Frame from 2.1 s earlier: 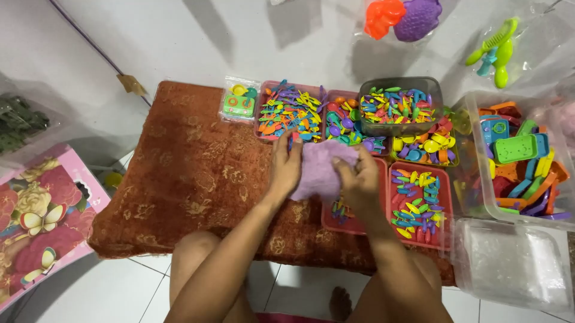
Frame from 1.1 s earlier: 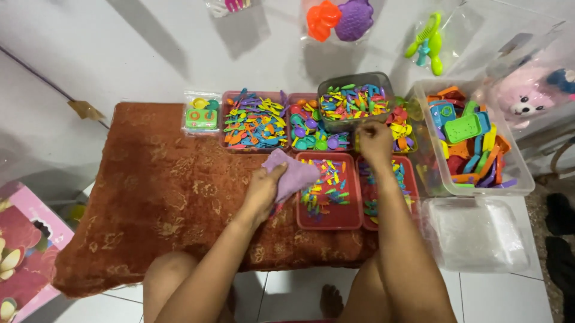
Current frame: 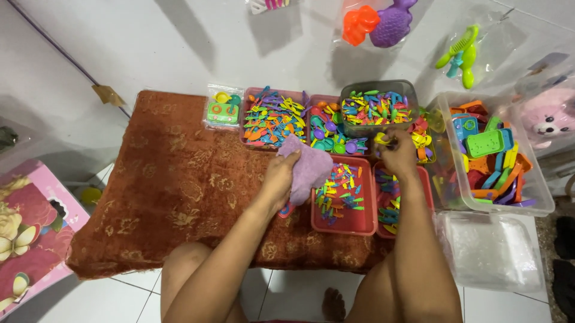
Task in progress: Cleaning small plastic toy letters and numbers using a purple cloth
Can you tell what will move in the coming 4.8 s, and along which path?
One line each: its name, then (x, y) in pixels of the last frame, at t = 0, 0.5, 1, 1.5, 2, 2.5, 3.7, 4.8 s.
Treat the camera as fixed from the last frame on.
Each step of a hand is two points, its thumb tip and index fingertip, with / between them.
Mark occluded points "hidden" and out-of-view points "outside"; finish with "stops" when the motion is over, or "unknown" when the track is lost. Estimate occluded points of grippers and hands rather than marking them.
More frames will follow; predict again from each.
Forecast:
purple cloth: (307, 168) (304, 162) (304, 157) (302, 153) (301, 159) (308, 152) (302, 144) (305, 142)
small yellow toy pot: (382, 139) (304, 157) (301, 153) (311, 150) hidden hidden hidden hidden
left hand: (301, 146)/(298, 160) (304, 147)/(301, 156) (298, 146)/(297, 160) (277, 141)/(298, 142) (297, 147)/(295, 143) (299, 148)/(295, 136) (296, 153)/(292, 137) (301, 146)/(300, 134)
right hand: (378, 147)/(384, 142) (302, 178)/(311, 136) (319, 153)/(314, 147) (310, 160)/(314, 151) (308, 168)/(317, 141) (318, 151)/(322, 142) (306, 156)/(309, 137) (318, 156)/(318, 139)

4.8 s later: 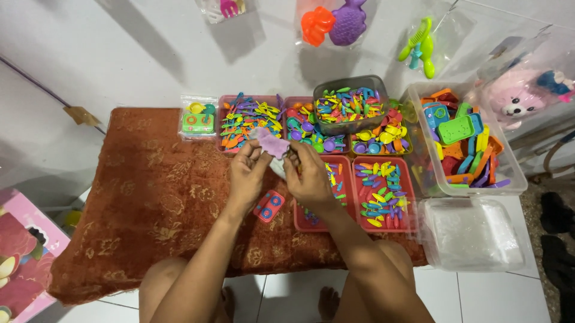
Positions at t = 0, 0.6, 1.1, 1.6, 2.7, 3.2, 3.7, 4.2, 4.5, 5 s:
purple cloth: (273, 148) (273, 159) (278, 156) (279, 152) (282, 151) (280, 154) (274, 152) (274, 143) (276, 142) (289, 149)
left hand: (271, 153)/(269, 140) (255, 151)/(256, 136) (266, 158)/(263, 139) (287, 170)/(277, 146) (275, 160)/(282, 151) (282, 166)/(278, 151) (268, 152)/(269, 151) (271, 152)/(240, 132) (277, 155)/(248, 132) (276, 166)/(271, 143)
right hand: (286, 161)/(285, 144) (301, 140)/(280, 148) (295, 153)/(291, 147) (291, 157)/(293, 153) (285, 152)/(279, 157) (287, 153)/(280, 157) (282, 158)/(281, 153) (272, 163)/(278, 158) (277, 163)/(284, 157) (287, 160)/(284, 157)

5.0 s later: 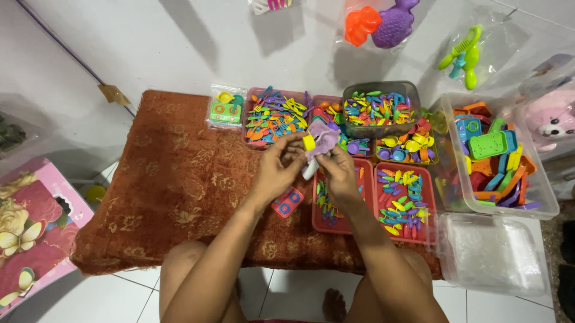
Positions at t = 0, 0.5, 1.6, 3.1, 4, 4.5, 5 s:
purple cloth: (321, 144) (290, 138) (303, 153) (305, 159) (306, 162) (326, 150) (294, 162)
small yellow toy pot: (309, 143) (293, 153) (296, 156) (289, 152) (297, 154) (288, 163) hidden
left hand: (305, 159)/(303, 135) (289, 142)/(293, 157) (294, 139)/(292, 163) (291, 159)/(287, 136) (299, 150)/(297, 138) (282, 160)/(290, 156) (284, 153)/(304, 153)
right hand: (317, 154)/(315, 150) (303, 166)/(299, 156) (308, 159)/(308, 140) (301, 164)/(299, 145) (307, 152)/(305, 144) (344, 139)/(341, 133) (322, 139)/(313, 145)

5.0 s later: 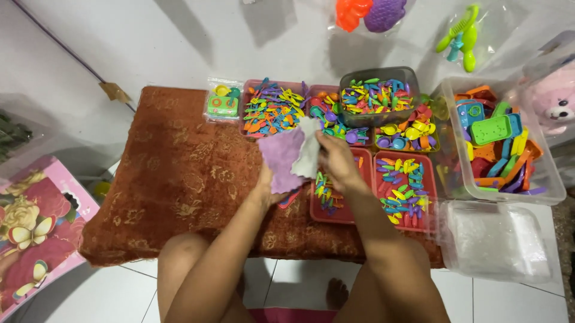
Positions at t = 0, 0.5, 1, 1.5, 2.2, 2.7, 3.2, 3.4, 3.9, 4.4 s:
purple cloth: (290, 155) (289, 161) (287, 169) (292, 166) (307, 150) (305, 142) (304, 149) (310, 154) (303, 147) (306, 152)
small purple toy pan: (352, 137) (352, 137) (346, 141) (301, 142) (306, 151) (306, 148) (306, 145) hidden hidden hidden
left hand: (280, 146)/(300, 145) (285, 149)/(289, 156) (275, 144)/(290, 166) (269, 144)/(283, 149) (309, 161)/(308, 139) (299, 150)/(297, 130) (300, 156)/(301, 139) (309, 156)/(305, 141) (293, 147)/(292, 131) (300, 154)/(303, 150)
right hand: (319, 131)/(310, 137) (357, 141)/(360, 139) (357, 141)/(357, 140) (315, 149)/(317, 137) (316, 155)/(315, 148) (316, 172)/(316, 180) (315, 129)/(312, 134) (312, 133)/(323, 141) (328, 143)/(326, 143) (316, 144)/(317, 142)

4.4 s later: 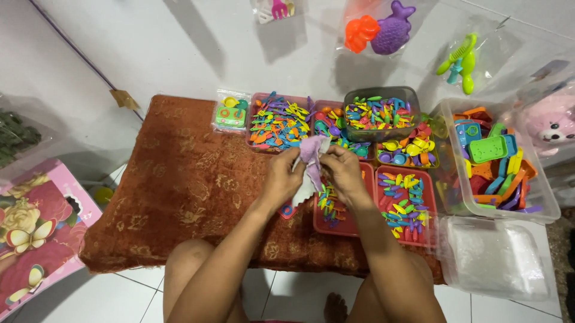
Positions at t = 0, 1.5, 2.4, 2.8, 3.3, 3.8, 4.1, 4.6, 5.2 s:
left hand: (305, 164)/(309, 161) (303, 161)/(309, 151) (306, 160)/(310, 152) (305, 160)/(308, 157) (298, 152)/(300, 146) (300, 159)/(307, 152) (309, 164)/(309, 148) (306, 164)/(311, 147) (296, 153)/(306, 145)

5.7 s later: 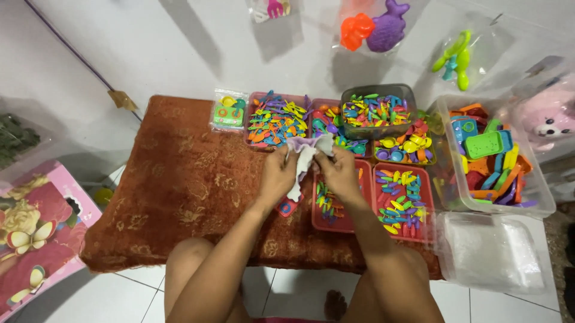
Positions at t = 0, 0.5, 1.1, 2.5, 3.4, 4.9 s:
purple cloth: (306, 157) (306, 168) (304, 245) (263, 197) (237, 151) (287, 174)
small purple toy pan: hidden hidden hidden (294, 185) (260, 186) hidden
left hand: (296, 152)/(304, 156) (290, 168)/(298, 167) (293, 255)/(300, 250) (250, 199)/(256, 194) (216, 154)/(227, 145) (281, 159)/(285, 157)
right hand: (317, 151)/(314, 156) (320, 165)/(316, 162) (313, 241)/(314, 228) (300, 184)/(302, 179) (309, 130)/(310, 126) (307, 172)/(312, 166)

